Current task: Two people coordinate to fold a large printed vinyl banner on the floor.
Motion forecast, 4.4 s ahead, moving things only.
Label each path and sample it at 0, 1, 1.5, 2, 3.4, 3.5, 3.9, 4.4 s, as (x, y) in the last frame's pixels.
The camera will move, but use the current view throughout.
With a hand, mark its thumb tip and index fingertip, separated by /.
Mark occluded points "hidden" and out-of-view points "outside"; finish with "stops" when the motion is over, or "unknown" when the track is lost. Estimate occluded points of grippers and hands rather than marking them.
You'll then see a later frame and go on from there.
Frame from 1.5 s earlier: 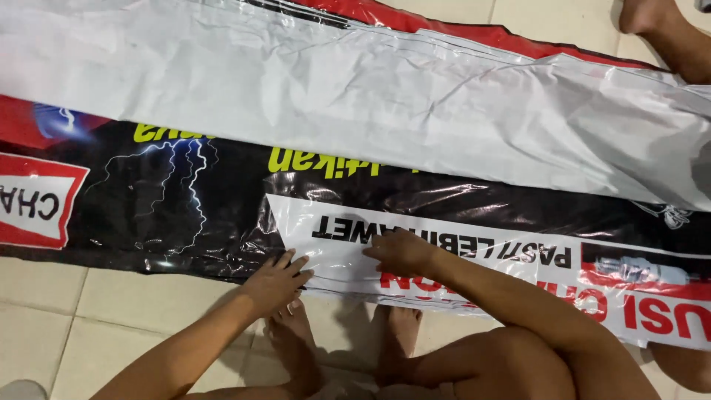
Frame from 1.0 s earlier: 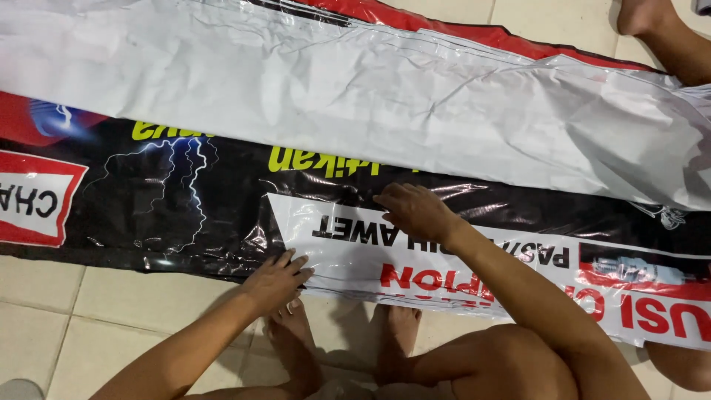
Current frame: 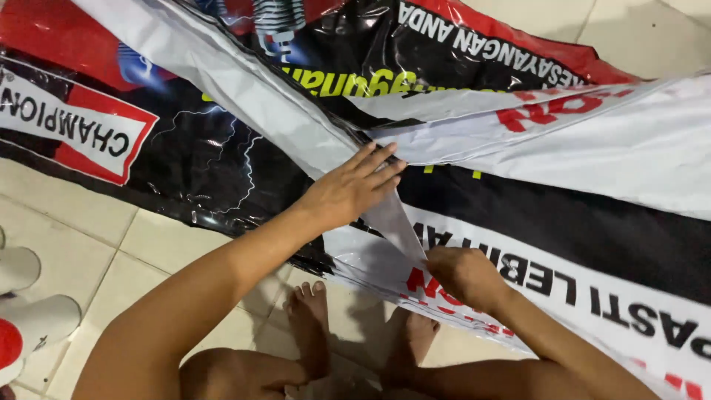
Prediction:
large printed vinyl banner: (422, 172) (391, 145) (376, 147) (409, 141) (448, 173) (445, 172) (440, 171) (438, 170)
left hand: (376, 195)/(391, 183) (322, 260)/(318, 264) (310, 279)/(311, 273) (318, 291)/(317, 278) (326, 288)/(347, 264) (327, 288)/(348, 263) (327, 285)/(347, 262) (330, 282)/(348, 262)
right hand: (428, 269)/(427, 272) (430, 38)/(422, 62) (453, 16)/(438, 47) (406, 221)/(402, 217) (500, 199)/(504, 178) (484, 208)/(483, 189) (434, 272)/(426, 244) (456, 227)/(456, 211)

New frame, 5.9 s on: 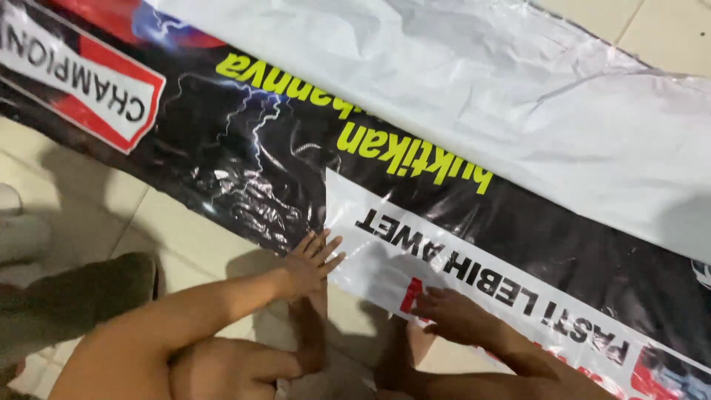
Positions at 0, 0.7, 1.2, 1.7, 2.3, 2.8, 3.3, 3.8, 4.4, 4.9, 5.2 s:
large printed vinyl banner: (450, 156) (447, 157) (438, 162) (462, 179) (468, 173) (469, 180) (456, 175) (451, 168) (445, 162) (456, 172) (457, 173)
left hand: (322, 287)/(344, 254) (329, 286)/(343, 260) (326, 288)/(339, 264) (351, 251)/(365, 232) (355, 242)/(372, 224) (369, 239)/(382, 222) (388, 179)/(453, 183) (327, 281)/(334, 273) (315, 288)/(331, 264) (318, 282)/(331, 261) (319, 281)/(333, 259)
right hand: (429, 335)/(405, 311) (420, 308)/(410, 286) (439, 265)/(432, 242) (624, 205)/outside (652, 156)/(705, 152) (627, 154)/(653, 180) (525, 326)/(504, 299) (480, 372)/(480, 334) (408, 299)/(407, 268) (421, 285)/(417, 262) (428, 274)/(421, 249)

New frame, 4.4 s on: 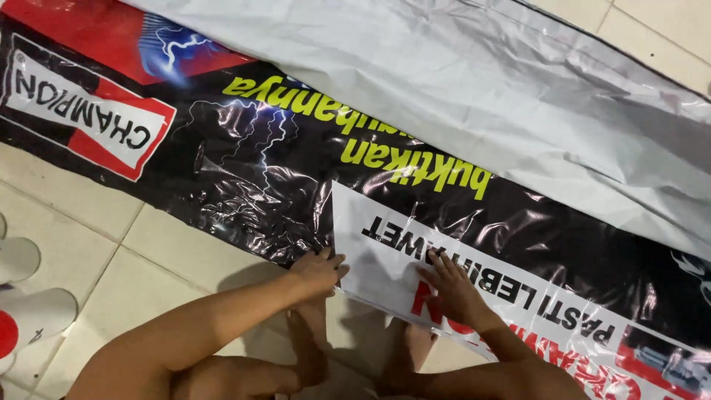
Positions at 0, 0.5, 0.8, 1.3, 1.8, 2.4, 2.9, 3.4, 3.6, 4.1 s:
large printed vinyl banner: (450, 164) (462, 174) (464, 175) (471, 177) (472, 172) (461, 170) (452, 152) (467, 148) (462, 142) (457, 146)
left hand: (331, 293)/(345, 269) (336, 287)/(346, 265) (337, 285)/(349, 263) (335, 288)/(352, 259) (339, 282)/(356, 255) (343, 102)/(309, 48) (266, 266)/(287, 235) (310, 232)/(316, 197) (370, 237)/(379, 211) (363, 247)/(370, 232)
right hand: (423, 298)/(419, 268) (435, 283)/(430, 261) (442, 272)/(434, 249) (514, 229)/(519, 202) (473, 243)/(469, 214) (634, 236)/(688, 216) (515, 369)/(515, 330) (474, 291)/(468, 258) (436, 263)/(427, 235) (441, 273)/(438, 248)

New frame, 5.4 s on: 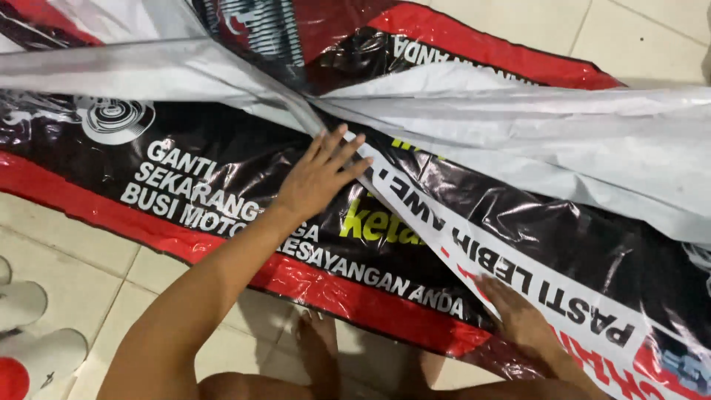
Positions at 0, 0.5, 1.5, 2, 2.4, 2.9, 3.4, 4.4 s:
large printed vinyl banner: (411, 161) (434, 163) (437, 183) (442, 193) (435, 189) (427, 180) (415, 150) (432, 174)
left hand: (317, 173)/(375, 158) (309, 299)/(326, 287) (328, 290)/(330, 284) (346, 267)/(347, 255) (344, 225)/(400, 230) (340, 265)/(341, 265) (329, 294)/(338, 282) (361, 211)/(388, 197)
right hand: (506, 322)/(477, 276) (483, 349)/(486, 301) (459, 321)/(456, 291) (562, 222)/(578, 203) (445, 313)/(434, 285) (424, 293)/(408, 276) (419, 8)/outside (460, 245)/(457, 219)

